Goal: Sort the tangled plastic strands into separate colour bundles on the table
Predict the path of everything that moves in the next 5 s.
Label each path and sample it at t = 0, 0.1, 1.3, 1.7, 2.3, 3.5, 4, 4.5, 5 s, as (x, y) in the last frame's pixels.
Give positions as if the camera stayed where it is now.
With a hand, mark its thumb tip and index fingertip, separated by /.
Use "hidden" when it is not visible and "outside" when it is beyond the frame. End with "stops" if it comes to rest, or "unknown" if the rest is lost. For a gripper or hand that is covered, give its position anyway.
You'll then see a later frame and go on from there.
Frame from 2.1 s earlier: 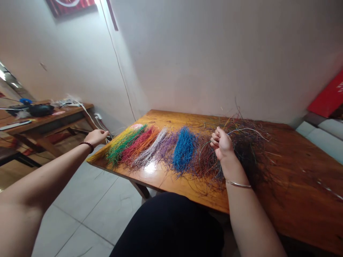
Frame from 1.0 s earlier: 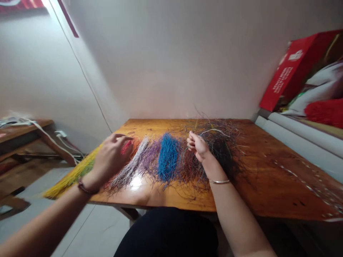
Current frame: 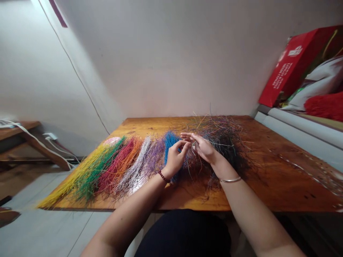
handful of mixed-colour plastic strands: (197, 146) (197, 146) (202, 140) (213, 132) (213, 131) (194, 141) (195, 140) (199, 135) (197, 135)
orange plastic strand: hidden hidden (197, 148) (193, 139) (164, 125) (177, 126) hidden hidden hidden
white plastic strand: (219, 144) (218, 145) (214, 134) hidden hidden (184, 117) (162, 142) (149, 146) (148, 149)
left hand: (190, 145)/(191, 146) (192, 146)/(191, 148) (193, 147)/(194, 148) (187, 143)/(186, 147) (164, 136)/(166, 140) (175, 137)/(175, 139) (162, 137)/(162, 139) (155, 136)/(155, 143) (158, 141)/(157, 143)
right hand: (192, 134)/(183, 136) (190, 135)/(182, 137) (195, 130)/(195, 138) (205, 126)/(205, 133) (208, 127)/(208, 132) (186, 139)/(181, 149) (188, 137)/(182, 146) (196, 132)/(188, 137) (194, 132)/(188, 138)

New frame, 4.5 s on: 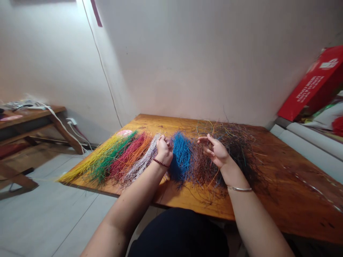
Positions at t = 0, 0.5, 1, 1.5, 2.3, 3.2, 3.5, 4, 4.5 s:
handful of mixed-colour plastic strands: (210, 138) (209, 138) (208, 138) (209, 139) (205, 141) (205, 142) (204, 142) stops
right hand: (207, 135)/(199, 140) (206, 136)/(199, 141) (205, 136)/(198, 141) (205, 136)/(197, 141) (199, 138)/(193, 147) (199, 139)/(192, 147) (198, 139)/(193, 148) (198, 139)/(195, 149) (197, 140)/(195, 150)

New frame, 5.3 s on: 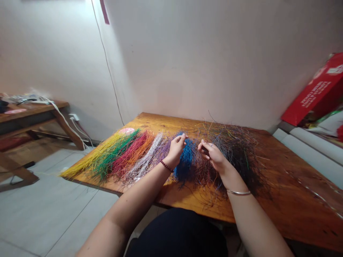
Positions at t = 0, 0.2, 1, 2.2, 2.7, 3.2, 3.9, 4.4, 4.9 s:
handful of mixed-colour plastic strands: (206, 143) (206, 143) (214, 139) (218, 138) (217, 139) (217, 139) (207, 148) (204, 149) (202, 149)
green plastic strand: hidden (191, 136) (199, 142) (110, 146) hidden hidden hidden hidden hidden
left hand: (186, 134)/(188, 139) (193, 137)/(194, 143) (201, 144)/(198, 149) (113, 145)/(106, 150) unknown
right hand: (201, 141)/(199, 150) (202, 140)/(200, 148) (211, 135)/(204, 140) (215, 135)/(207, 137) (214, 136)/(207, 139) (214, 135)/(207, 139) (199, 144)/(199, 153) (199, 144)/(204, 155) (197, 145)/(201, 155)

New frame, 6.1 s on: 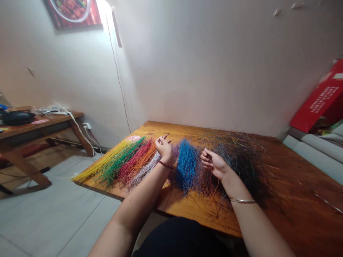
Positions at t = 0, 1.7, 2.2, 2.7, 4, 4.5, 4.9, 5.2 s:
right hand: (204, 148)/(206, 156) (204, 149)/(206, 156) (203, 150)/(206, 157) (203, 150)/(205, 157) (197, 152)/(200, 162) stops

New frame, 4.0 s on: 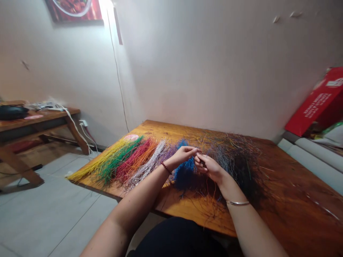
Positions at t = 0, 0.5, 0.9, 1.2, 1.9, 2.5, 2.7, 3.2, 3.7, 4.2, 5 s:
handful of mixed-colour plastic strands: (202, 158) (201, 158) (202, 157) (202, 157) (201, 159) (201, 160) (201, 160) (201, 158) (225, 147) (261, 144) (248, 144)
left hand: (200, 150)/(202, 154) (199, 149)/(197, 152) (195, 146)/(193, 149) (193, 144)/(192, 146) (201, 151)/(198, 154) (201, 152)/(199, 154) (201, 153)/(199, 154) (183, 137)/(182, 140) (195, 147)/(194, 150) (211, 169)/(211, 175) (215, 174)/(217, 169)
right hand: (196, 153)/(199, 162) (196, 153)/(198, 162) (197, 153)/(199, 161) (197, 153)/(199, 161) (196, 154)/(198, 162) (196, 156)/(198, 161) (195, 156)/(197, 162) (196, 154)/(199, 162) (222, 146)/(227, 157) (262, 147)/(258, 161) (247, 145)/(246, 158)

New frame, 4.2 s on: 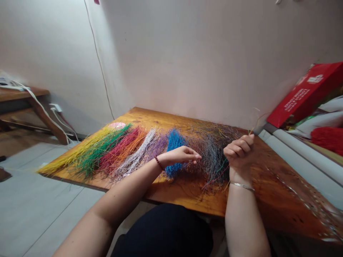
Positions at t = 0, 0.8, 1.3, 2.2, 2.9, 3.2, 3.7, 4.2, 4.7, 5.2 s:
handful of mixed-colour plastic strands: (250, 134) (238, 134) (240, 133) (238, 133) (238, 133) (238, 132) (237, 132) stops
left hand: (202, 158)/(201, 164) (205, 162)/(206, 158) (205, 162)/(204, 158) (205, 161)/(207, 159) (206, 166)/(212, 158) (210, 172)/(212, 157) (206, 162)/(205, 157) (206, 161)/(203, 157) (208, 164)/(207, 158) (207, 164)/(206, 158)
right hand: (251, 137)/(246, 150) (238, 135)/(235, 148) (238, 135)/(236, 148) (237, 135)/(238, 148) (237, 135)/(237, 147) (237, 135)/(238, 147) (236, 134)/(237, 147) stops

